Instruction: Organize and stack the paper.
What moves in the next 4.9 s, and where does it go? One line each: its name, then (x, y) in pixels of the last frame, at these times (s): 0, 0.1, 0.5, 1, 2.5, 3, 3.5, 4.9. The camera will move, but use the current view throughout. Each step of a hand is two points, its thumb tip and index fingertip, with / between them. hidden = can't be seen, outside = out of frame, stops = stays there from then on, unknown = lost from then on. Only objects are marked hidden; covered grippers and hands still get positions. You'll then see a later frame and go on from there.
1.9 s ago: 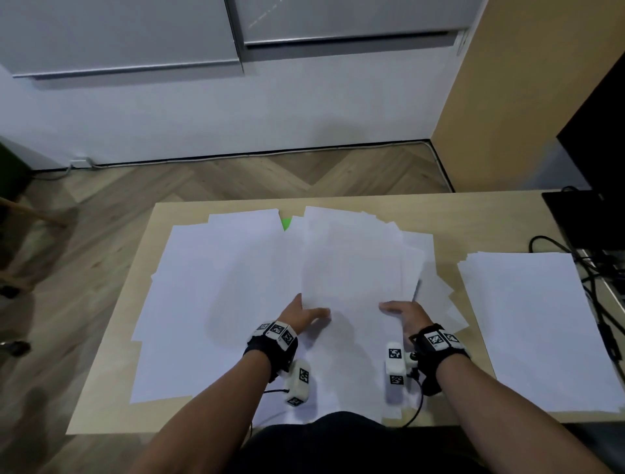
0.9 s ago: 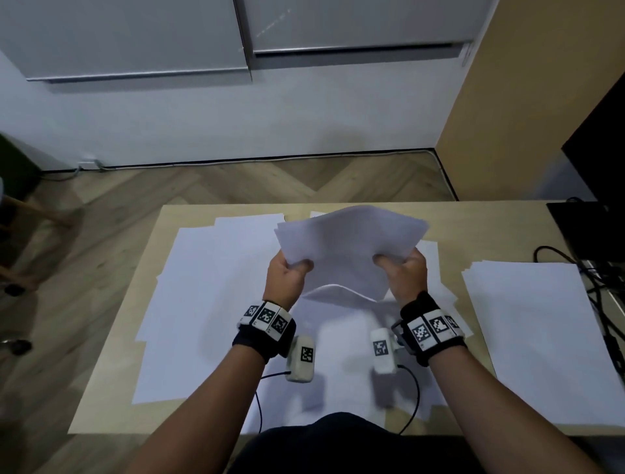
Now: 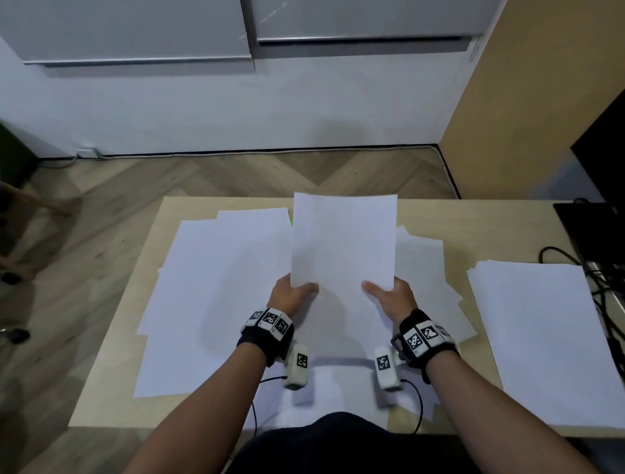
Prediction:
bundle of white paper sheets: (344, 274) (343, 287) (343, 315) (341, 316) (290, 321) (308, 318) (305, 326) (324, 325)
left hand: (316, 285)/(312, 281) (311, 293)/(304, 294) (263, 315)/(210, 292) (239, 311)/(212, 303) (257, 313)/(234, 310) (251, 324)/(240, 315) (236, 314)/(234, 313) (269, 317)/(271, 304)
right hand: (364, 283)/(368, 279) (364, 291)/(368, 289) (367, 314)/(375, 314) (366, 317)/(377, 318) (322, 318)/(331, 313) (338, 315)/(341, 321) (369, 322)/(370, 323) (362, 291)/(368, 307)

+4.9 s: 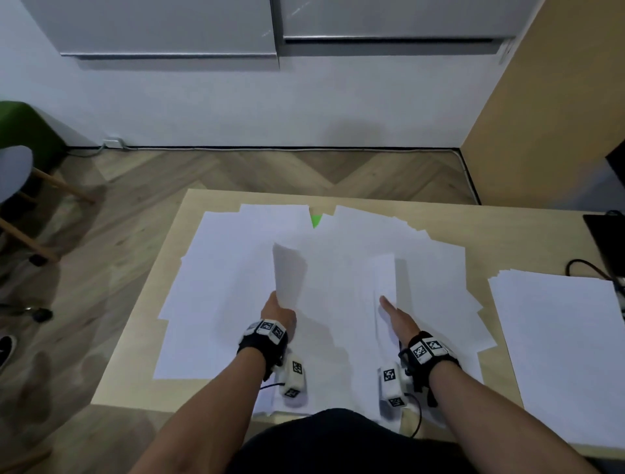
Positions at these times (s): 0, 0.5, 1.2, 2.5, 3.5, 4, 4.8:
bundle of white paper sheets: (340, 324) (346, 324) (358, 204) (345, 253) (503, 328) (543, 350) (566, 358)
left hand: (286, 313)/(289, 299) (311, 322)/(314, 307) (315, 229)/(312, 215) (303, 266)/(299, 253) (471, 340)/(463, 334) (528, 358)/(504, 340) (397, 307)/(399, 302)
right hand: (380, 293)/(384, 309) (369, 333)/(370, 324) (393, 241)/(402, 226) (372, 287)/(380, 281) (575, 344)/(572, 334) (619, 364)/(610, 347) (513, 335)/(533, 333)

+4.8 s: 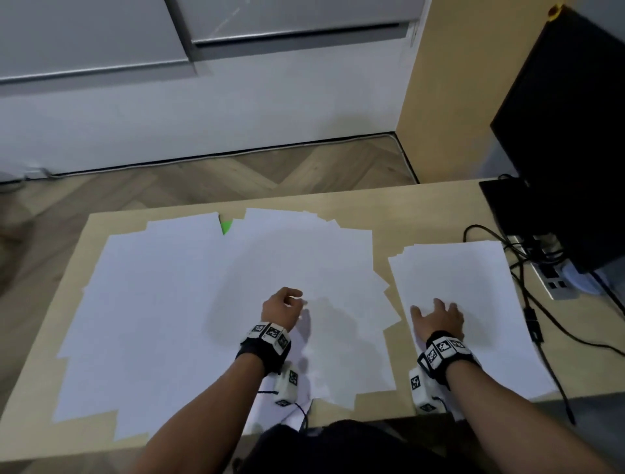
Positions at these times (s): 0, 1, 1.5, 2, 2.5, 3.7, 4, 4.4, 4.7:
bundle of white paper sheets: hidden hidden hidden hidden hidden (240, 344) (231, 325) (234, 305) (227, 321)
left hand: (300, 301)/(303, 296) (196, 329)/(148, 324) (189, 338)/(146, 325) (192, 339)/(142, 332) (217, 342)/(176, 330) (219, 334)/(189, 337) (220, 323)/(203, 338) (202, 327)/(202, 323) (187, 355)/(194, 335)
right hand: (416, 307)/(437, 301) (300, 323)/(316, 301) (270, 335)/(298, 300) (298, 324)/(333, 301) (288, 321)/(318, 296) (262, 339)/(289, 309) (237, 348)/(258, 325) (279, 319)/(288, 319) (272, 310)/(288, 305)

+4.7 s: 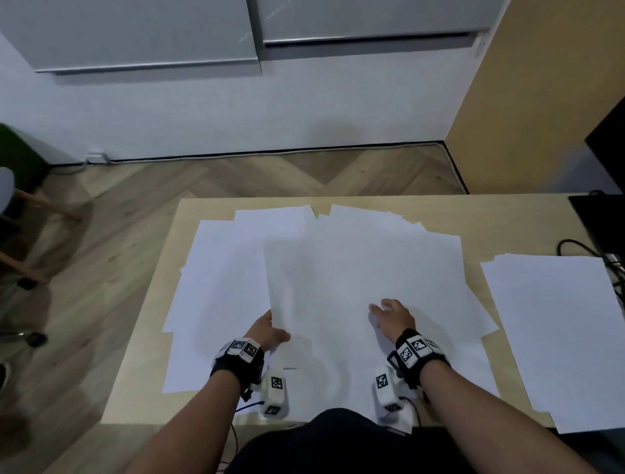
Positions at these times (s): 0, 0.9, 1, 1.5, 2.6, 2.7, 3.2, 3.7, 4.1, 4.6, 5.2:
bundle of white paper sheets: (322, 313) (319, 321) (319, 325) (315, 315) (332, 338) (332, 338) (352, 333) (356, 337) (357, 337) (365, 333) (369, 327)
white paper sheet: hidden hidden hidden hidden hidden hidden hidden (250, 279) (251, 275) (259, 250) (361, 296)
left hand: (287, 342)/(286, 323) (287, 336)/(283, 316) (298, 332)/(284, 315) (274, 320)/(267, 297) (293, 333)/(285, 309) (290, 336)/(286, 307) (268, 300)/(221, 291) (246, 304)/(204, 300) (227, 315)/(201, 308) (234, 296)/(234, 292) (320, 332)/(324, 320)
right hand: (370, 306)/(379, 303) (364, 322)/(366, 324) (360, 322)/(364, 321) (363, 317)/(362, 320) (368, 331)/(365, 327) (362, 330)/(363, 325) (388, 332)/(394, 327) (390, 334)/(410, 325) (387, 327)/(403, 327) (396, 326)/(402, 320) (402, 302)/(404, 316)

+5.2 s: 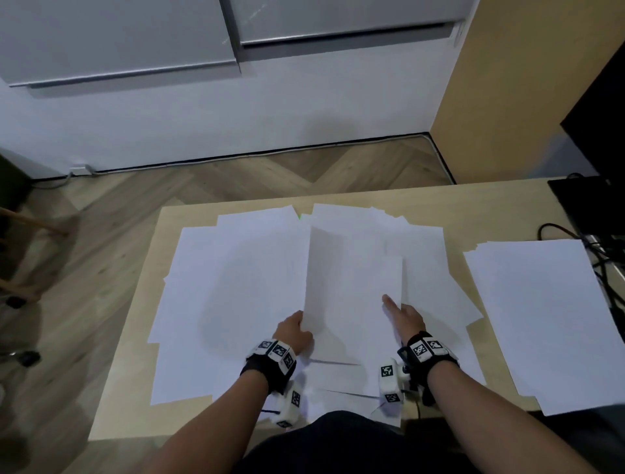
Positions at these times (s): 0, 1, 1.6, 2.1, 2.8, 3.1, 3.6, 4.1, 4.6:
bundle of white paper sheets: (355, 324) (373, 327) (386, 334) (376, 332) (372, 323) (340, 318) (342, 305) (361, 325) (349, 321)
loose white paper sheets: hidden (356, 253) (328, 263) (276, 287) (296, 277) hidden hidden hidden hidden
left hand: (306, 333)/(310, 320) (333, 276)/(315, 271) (295, 273)/(289, 279) (257, 309)/(242, 314) (285, 318)/(274, 321) (303, 327)/(292, 343) (262, 309)/(263, 305) (318, 317)/(306, 303) (309, 316)/(300, 311)
right hand: (386, 297)/(390, 310) (406, 321)/(417, 328) (417, 327)/(429, 328) (404, 321)/(420, 317) (393, 303)/(401, 311) (394, 287)/(395, 306) (411, 318)/(416, 304) (381, 319)/(390, 313) (375, 322)/(382, 319)

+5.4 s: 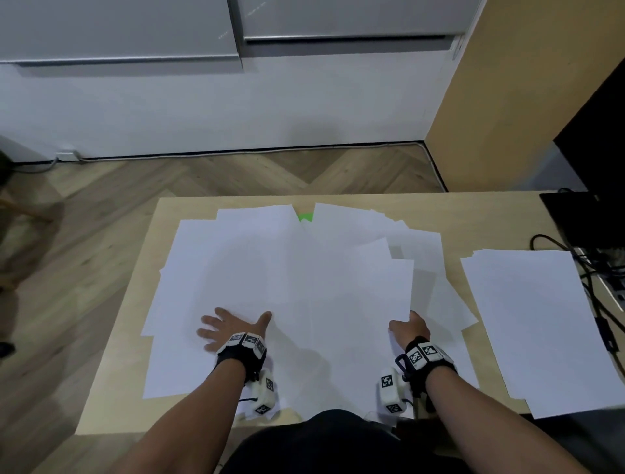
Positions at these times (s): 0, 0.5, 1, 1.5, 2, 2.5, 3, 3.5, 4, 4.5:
bundle of white paper sheets: (361, 327) (322, 328) (310, 328) (307, 317) (321, 254) (328, 178) (325, 223) (329, 230) (328, 235) (325, 255)
left hand: (270, 312)/(216, 311) (252, 313)/(232, 311) (257, 321)/(261, 326) (275, 314)/(273, 301) (276, 284)/(278, 265) (294, 240)/(286, 230) (294, 242)/(286, 226) (290, 240)/(283, 222) (284, 236)/(279, 228) (285, 263)/(280, 246)
right hand: (396, 327)/(401, 322) (356, 323)/(360, 319) (348, 324)/(354, 319) (336, 322)/(347, 312) (340, 284)/(349, 278) (364, 226)/(385, 198) (362, 237)/(375, 216) (363, 238)/(374, 220) (369, 237)/(378, 227) (368, 255)/(367, 247)

